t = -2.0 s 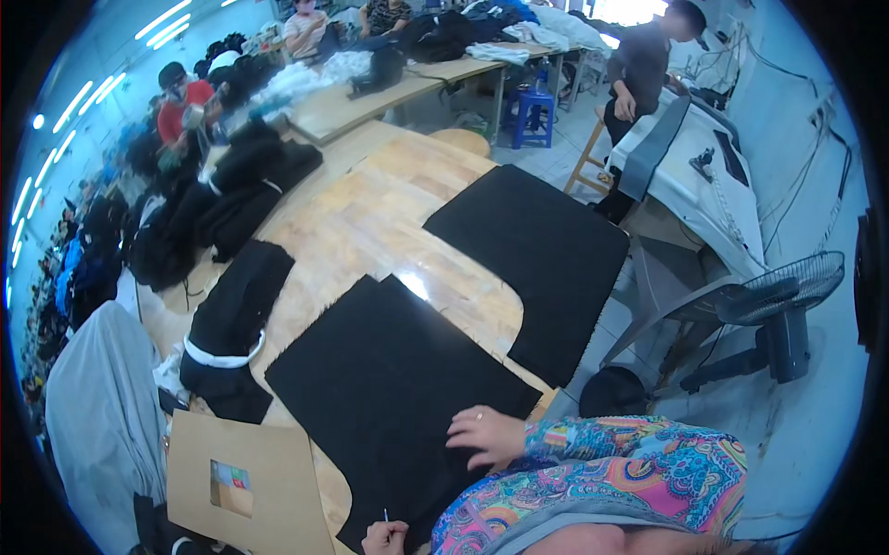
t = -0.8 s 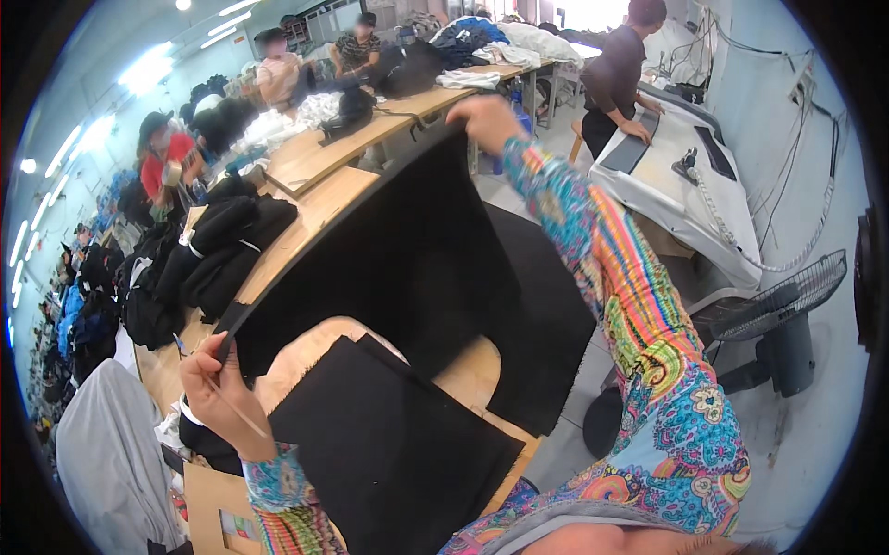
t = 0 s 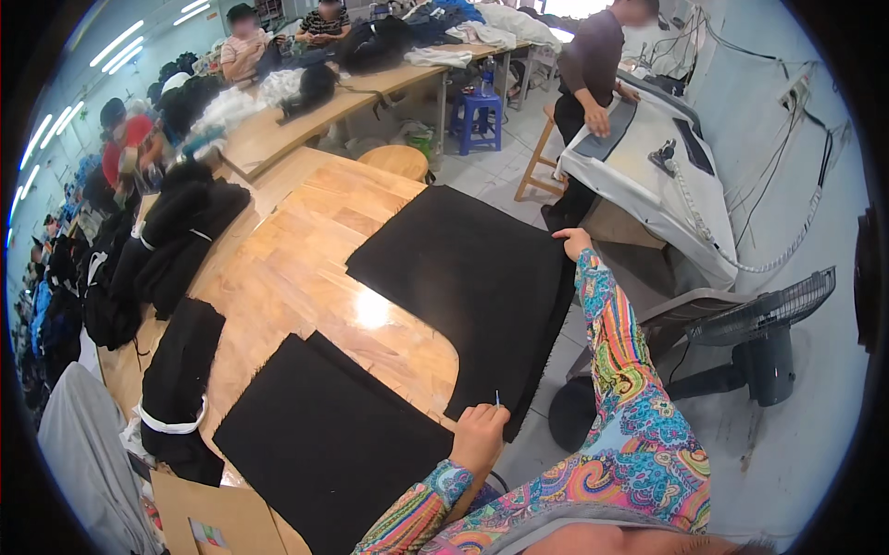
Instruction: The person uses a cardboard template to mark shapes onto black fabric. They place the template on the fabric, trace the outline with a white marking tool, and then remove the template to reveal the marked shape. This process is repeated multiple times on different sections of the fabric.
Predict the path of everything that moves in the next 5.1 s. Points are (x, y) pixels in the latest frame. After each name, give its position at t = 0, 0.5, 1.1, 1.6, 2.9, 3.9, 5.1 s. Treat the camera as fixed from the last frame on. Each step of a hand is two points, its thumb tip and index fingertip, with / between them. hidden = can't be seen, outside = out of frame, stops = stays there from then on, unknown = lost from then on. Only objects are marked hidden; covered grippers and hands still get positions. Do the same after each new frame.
brown cardboard template with pocket cutout: (222, 524) (222, 524) (222, 524) (222, 524) (232, 544) (235, 524) outside
thin white marking pen with blue tip: (497, 405) (496, 408) (504, 407) (509, 406) outside outside hidden
left hand: (501, 420)/(504, 418) (500, 423)/(503, 422) (506, 425)/(509, 422) (511, 426)/(512, 424) outside outside unknown
right hand: (566, 242)/(553, 234) (555, 240)/(561, 240) (559, 254)/(567, 240) (544, 253)/(550, 242) outside (363, 551)/(336, 521) (324, 554)/(298, 519)

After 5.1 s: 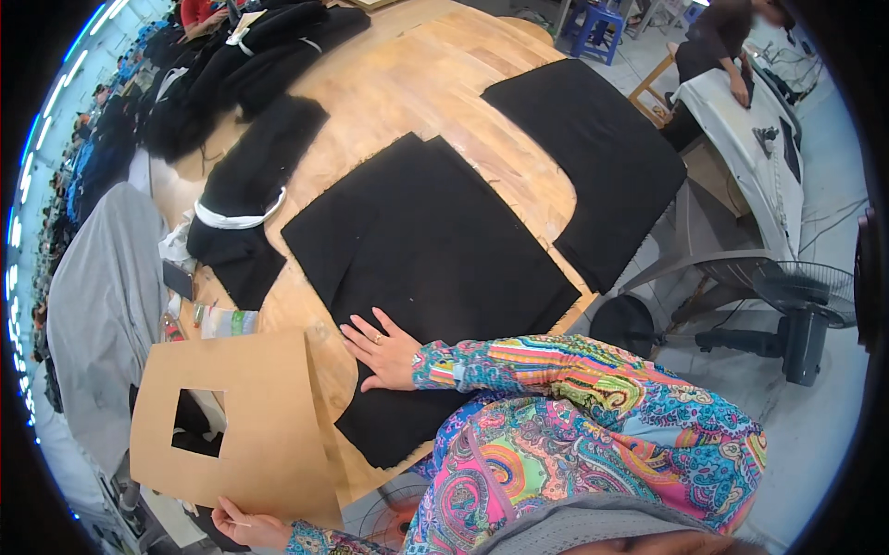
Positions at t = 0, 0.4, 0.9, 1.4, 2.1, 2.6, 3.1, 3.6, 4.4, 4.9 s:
brown cardboard template with pocket cutout: (233, 423) (242, 449) (240, 457) (256, 431) (346, 308) (415, 292) (415, 279) (421, 262) stops
thin white marking pen with blue tip: (233, 522) (249, 540) (247, 552) (224, 520) (270, 424) (310, 356) (388, 181) (404, 183) (398, 181) (394, 178)
left hand: (218, 502)/(218, 503) (231, 521)/(231, 523) (240, 529)/(241, 535) (208, 500)/(205, 498) (271, 387)/(261, 383) (336, 348)/(324, 342) (395, 172)/(391, 164) (406, 166)/(401, 159) stops
right hand: (363, 389)/(347, 341) (341, 361)/(333, 314) (305, 323)/(291, 292) (401, 394)/(392, 364) (479, 314)/(486, 271) (526, 307)/(519, 278) (529, 305)/(523, 279) (531, 299)/(524, 275) (539, 314)/(535, 320) (533, 311)/(532, 322)

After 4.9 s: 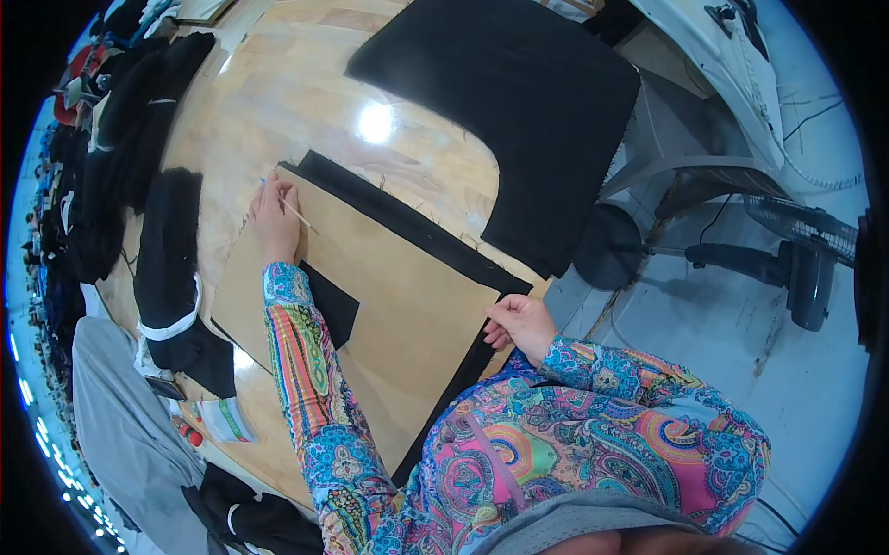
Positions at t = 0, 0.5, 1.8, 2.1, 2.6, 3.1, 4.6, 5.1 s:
thin white marking pen with blue tip: (292, 210) (293, 210) (300, 208) (301, 208) (304, 207) (309, 204) (260, 320) (269, 330)
left hand: (292, 190)/(288, 186) (292, 191)/(288, 186) (297, 189)/(292, 185) (299, 190)/(293, 187) (300, 189)/(295, 186) (305, 186)/(298, 182) (278, 300)/(280, 300) (278, 315)/(278, 315)
right hand: (487, 307)/(489, 318) (483, 319)/(487, 329) (493, 302)/(500, 312) (480, 319)/(478, 304) (427, 352)/(414, 294) (424, 278)/(341, 233) (419, 280)/(327, 243) (422, 274)/(328, 239)

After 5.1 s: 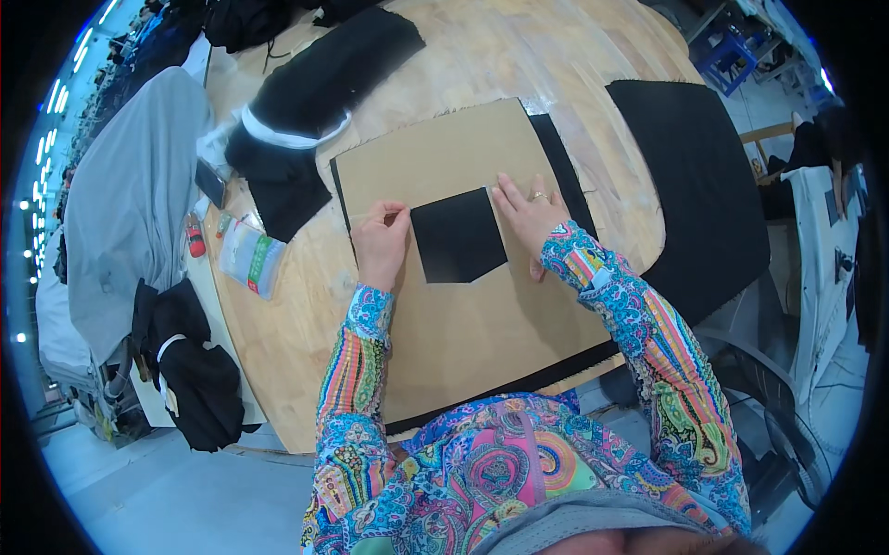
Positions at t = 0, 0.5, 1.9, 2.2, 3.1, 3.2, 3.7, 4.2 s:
thin white marking pen with blue tip: (381, 214) (374, 216) (401, 288) (401, 288) (441, 290) (441, 290) (406, 289) (428, 292)
left hand: (403, 209)/(400, 209) (399, 212)/(396, 210) (417, 278)/(415, 275) (417, 284)/(415, 280) (458, 287)/(457, 285) (458, 287)/(457, 285) (423, 285)/(421, 282) (454, 282)/(454, 280)

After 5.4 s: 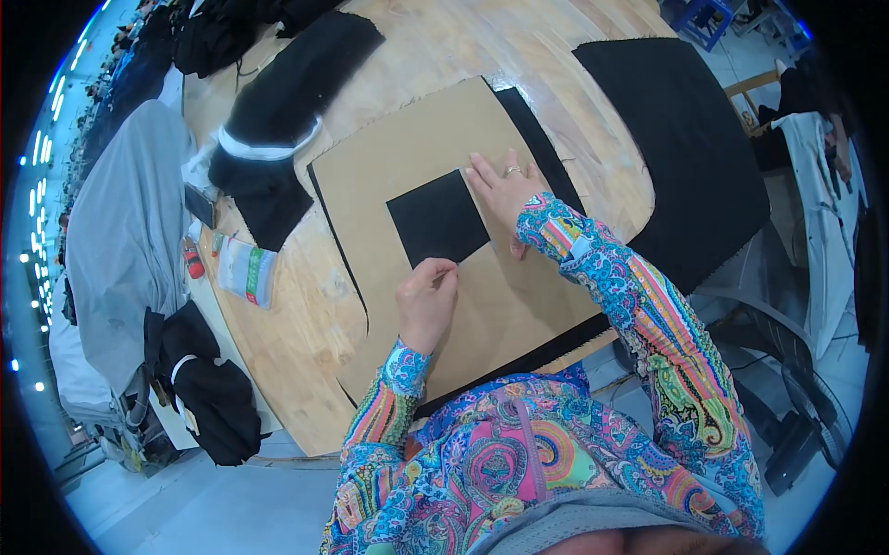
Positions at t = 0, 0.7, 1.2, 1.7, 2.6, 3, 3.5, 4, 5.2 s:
thin white marking pen with blue tip: (433, 277) (433, 277) (436, 181) (438, 182) (464, 249) (429, 177) (442, 183) (460, 255) (364, 321)
left hand: (451, 270)/(450, 266) (447, 267)/(447, 264) (449, 174)/(446, 173) (453, 175)/(448, 172) (478, 238)/(477, 236) (448, 172)/(442, 172) (459, 182)/(455, 183) (469, 246)/(467, 240) (367, 300)/(359, 298)
right hand: (528, 253)/(473, 169) (530, 254)/(473, 169) (524, 253)/(470, 170) (522, 252)/(468, 171) (521, 250)/(466, 169) (523, 251)/(468, 170) (522, 249)/(468, 169) (522, 251)/(467, 169) (589, 229)/(584, 208)

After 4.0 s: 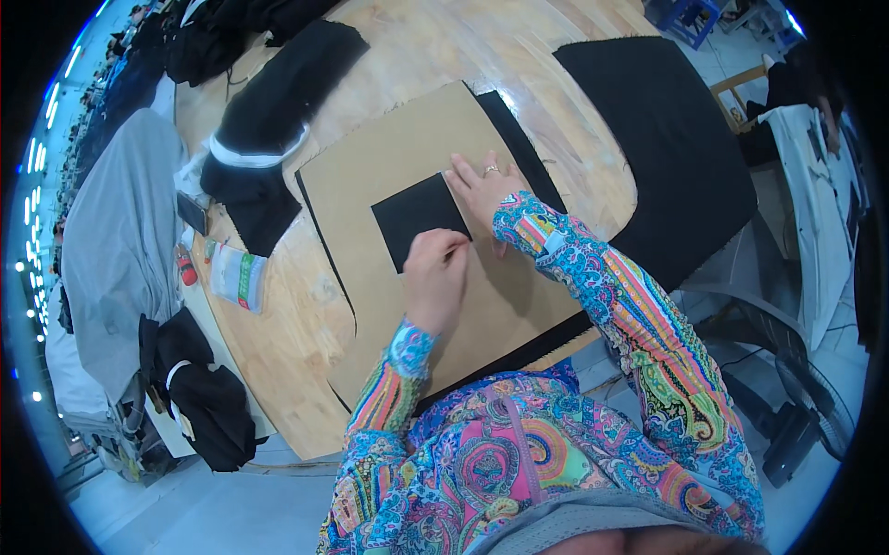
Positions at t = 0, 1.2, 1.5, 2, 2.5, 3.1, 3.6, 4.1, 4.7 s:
brown cardboard template with pocket cutout: (438, 259) (445, 248) (427, 259) (252, 320) (274, 325) stops
thin white marking pen with blue tip: (447, 254) (354, 321) (328, 343) (230, 403) (363, 226) (415, 182) (407, 185) (412, 182) (505, 340)
left hand: (456, 246)/(454, 240) (357, 300)/(350, 298) (337, 314)/(327, 319) (230, 389)/(225, 393) (378, 212)/(381, 204) (431, 174)/(430, 171) (426, 175)/(427, 172) (430, 174)/(429, 171) (516, 355)/(517, 339)
right hand: (509, 251)/(454, 171) (573, 226)/(566, 204) (569, 213)/(561, 185) (568, 274)/(578, 241) (535, 322)/(537, 299) (539, 326)/(537, 314) unknown

